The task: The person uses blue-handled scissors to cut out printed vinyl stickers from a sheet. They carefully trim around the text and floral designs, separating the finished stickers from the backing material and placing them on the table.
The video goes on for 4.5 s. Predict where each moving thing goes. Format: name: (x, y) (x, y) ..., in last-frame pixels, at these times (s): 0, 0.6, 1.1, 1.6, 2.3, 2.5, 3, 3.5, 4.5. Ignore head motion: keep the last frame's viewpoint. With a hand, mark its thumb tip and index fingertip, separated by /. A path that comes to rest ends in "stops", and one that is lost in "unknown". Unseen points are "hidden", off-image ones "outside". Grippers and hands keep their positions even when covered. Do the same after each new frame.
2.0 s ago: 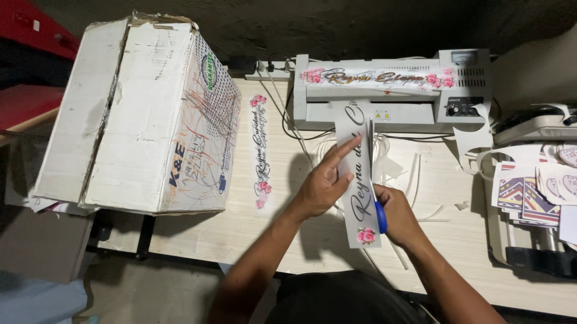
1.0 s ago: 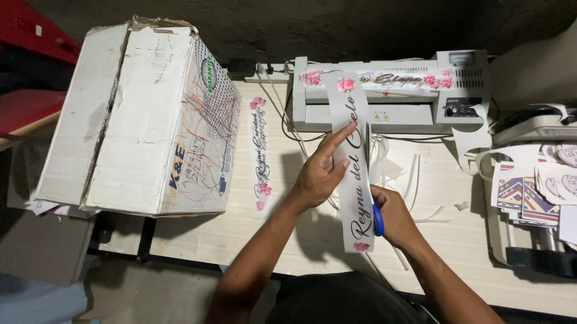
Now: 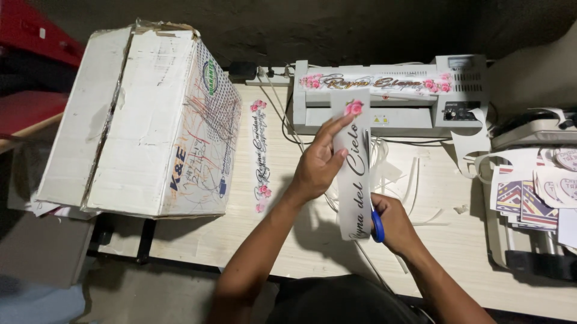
blue-handled scissors: (371, 190) (373, 189) (374, 184) (378, 173) (418, 158) (415, 158) (385, 174) (368, 186) (372, 185)
"Reyna del Cielo" floral sticker strip: (353, 183) (356, 196) (360, 208) (357, 200) (349, 179) (347, 164) (321, 158) (307, 152) (314, 155)
left hand: (346, 154)/(352, 116) (345, 163)/(348, 123) (349, 170)/(354, 132) (349, 173)/(356, 140) (361, 201)/(361, 202) (366, 199)/(363, 173) (353, 158)/(351, 137) (351, 152)/(350, 131) (356, 154)/(356, 134)
right hand: (356, 215)/(352, 205) (357, 213)/(351, 206) (360, 209)/(353, 196) (363, 198)/(361, 192) (388, 173)/(386, 174) (385, 177)/(383, 178) (368, 195)/(367, 190) (352, 213)/(354, 213) (354, 210)/(358, 216)

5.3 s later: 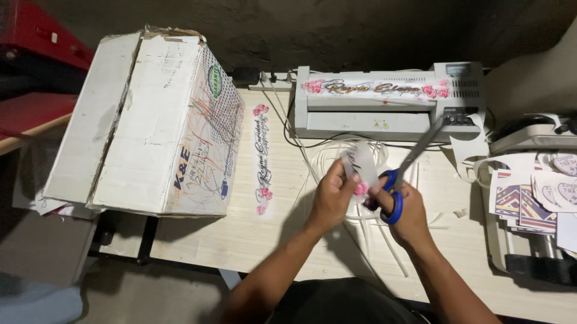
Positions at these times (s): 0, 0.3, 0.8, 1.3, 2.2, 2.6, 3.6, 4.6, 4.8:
blue-handled scissors: (401, 171) (361, 201) (362, 201) (362, 199) (366, 199) (367, 197) stops
"Reyna del Cielo" floral sticker strip: (354, 153) (333, 135) (341, 127) (339, 131) (349, 126) (354, 130) (362, 157) (360, 169) (359, 164)
left hand: (358, 176)/(359, 158) (338, 156)/(341, 135) (344, 157)/(347, 137) (347, 159)/(347, 135) (348, 167)/(349, 130) (353, 175)/(353, 135) (354, 168)/(358, 131) (355, 166)/(358, 136) (355, 158)/(360, 124)
right hand: (374, 188)/(374, 189) (348, 230)/(349, 227) (349, 229)/(352, 232) (349, 226)/(353, 231) (351, 226)/(355, 231) (352, 220)/(355, 225) (358, 228)/(354, 217) (358, 221)/(357, 217) (358, 221)/(355, 219)

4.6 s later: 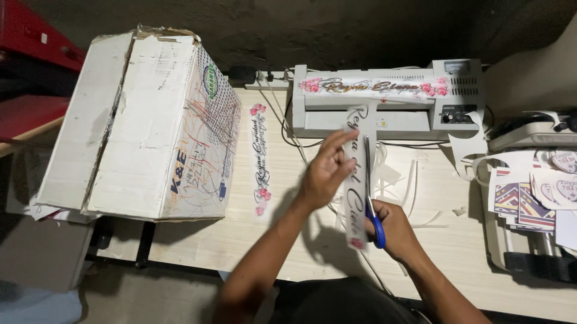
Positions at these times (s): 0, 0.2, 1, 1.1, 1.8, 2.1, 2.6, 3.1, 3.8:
"Reyna del Cielo" floral sticker strip: (357, 167) (356, 161) (358, 170) (357, 169) (362, 182) (359, 183) (362, 199) (364, 205) (366, 209)
left hand: (352, 163)/(355, 134) (352, 156)/(356, 121) (352, 165)/(359, 128) (352, 165)/(359, 127) (356, 177)/(362, 137) (351, 158)/(354, 119) (357, 170)/(358, 131) (358, 178)/(358, 140) (360, 184)/(363, 148)
right hand: (356, 219)/(354, 215) (355, 219)/(352, 217) (358, 222)/(354, 214) (357, 222)/(353, 214) (361, 214)/(355, 206) (357, 221)/(353, 213) (357, 218)/(355, 210) (360, 212)/(354, 206) (362, 208)/(359, 201)

